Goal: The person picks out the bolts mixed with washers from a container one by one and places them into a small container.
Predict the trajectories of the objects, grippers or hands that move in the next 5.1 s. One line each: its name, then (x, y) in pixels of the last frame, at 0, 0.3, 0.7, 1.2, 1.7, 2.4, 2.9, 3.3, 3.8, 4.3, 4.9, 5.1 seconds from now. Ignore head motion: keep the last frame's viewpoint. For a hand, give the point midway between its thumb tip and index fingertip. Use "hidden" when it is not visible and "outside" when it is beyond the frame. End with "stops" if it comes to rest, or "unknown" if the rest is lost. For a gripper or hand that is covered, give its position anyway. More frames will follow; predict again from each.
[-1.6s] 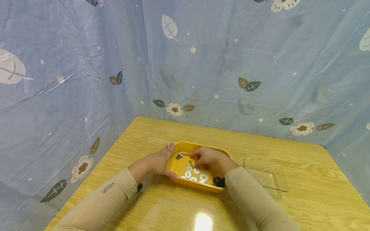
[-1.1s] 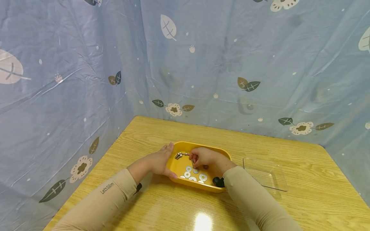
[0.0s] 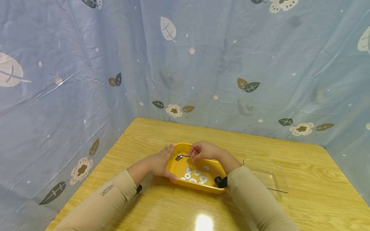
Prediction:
silver metal bolt: (192, 157) (198, 148) (212, 144) (229, 147) (248, 152) (251, 160) (246, 172) stops
right hand: (192, 158) (199, 151) (213, 146) (231, 149) (251, 156) (256, 165) (254, 162) (243, 153) (218, 148) (199, 153) (190, 158) (189, 160)

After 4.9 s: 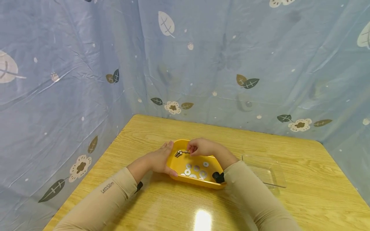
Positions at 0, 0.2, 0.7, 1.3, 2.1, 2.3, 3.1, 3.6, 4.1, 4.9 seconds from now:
silver metal bolt: (186, 152) (186, 152) (186, 152) (186, 155) (184, 155) (184, 155) (183, 154) (184, 154) (182, 149) (193, 143)
right hand: (189, 155) (189, 156) (190, 157) (191, 159) (186, 158) (185, 158) (184, 156) (186, 156) (184, 152) (195, 145)

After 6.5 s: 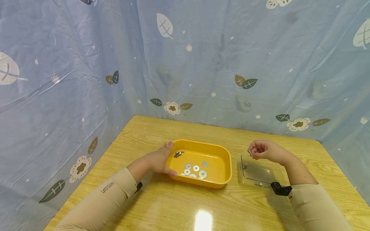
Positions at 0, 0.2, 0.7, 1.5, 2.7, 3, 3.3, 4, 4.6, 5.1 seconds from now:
silver metal bolt: (250, 153) (251, 155) (251, 158) (254, 178) stops
silver metal bolt: (179, 155) (179, 155) (179, 155) (179, 155) (179, 155) (179, 155) (179, 155) (179, 155) (179, 157) (172, 164)
right hand: (253, 155) (254, 157) (254, 159) (249, 152) (195, 143) (188, 147) (184, 150) (183, 156) (184, 159) (178, 164)

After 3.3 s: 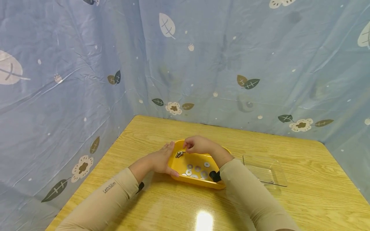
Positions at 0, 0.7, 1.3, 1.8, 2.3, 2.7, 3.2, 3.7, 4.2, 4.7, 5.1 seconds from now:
silver metal bolt: (180, 155) (180, 155) (181, 157) (174, 164) (174, 164) (176, 163) (178, 161) (182, 153) (203, 146) (228, 147) (244, 151)
right hand: (186, 151) (184, 157) (185, 159) (180, 164) (177, 166) (175, 167) (178, 166) (183, 156) (204, 148) (230, 149) (247, 153)

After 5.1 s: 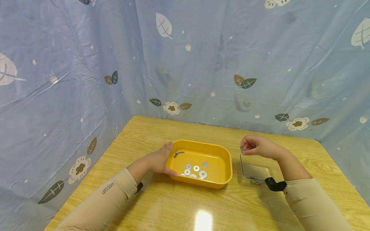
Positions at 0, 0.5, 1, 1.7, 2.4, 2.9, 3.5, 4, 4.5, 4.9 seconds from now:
silver metal bolt: (242, 150) (250, 154) (251, 156) (251, 172) stops
right hand: (245, 152) (253, 157) (253, 158) (253, 155) (232, 140) (209, 140) (186, 147) (185, 155) (185, 158) (183, 158)

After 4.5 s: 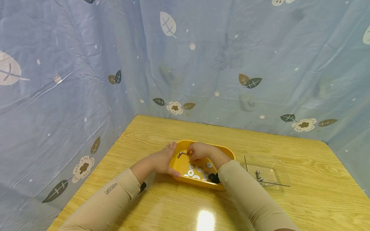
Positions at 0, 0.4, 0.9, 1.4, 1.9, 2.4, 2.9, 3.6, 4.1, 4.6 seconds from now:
silver metal bolt: (184, 153) (184, 154) (183, 154) (182, 154) (182, 153) (183, 155) (186, 148) (228, 138) (259, 140) (266, 152)
right hand: (189, 158) (187, 158) (184, 157) (183, 157) (182, 158) (183, 159) (187, 151) (229, 141) (261, 142) (269, 153)

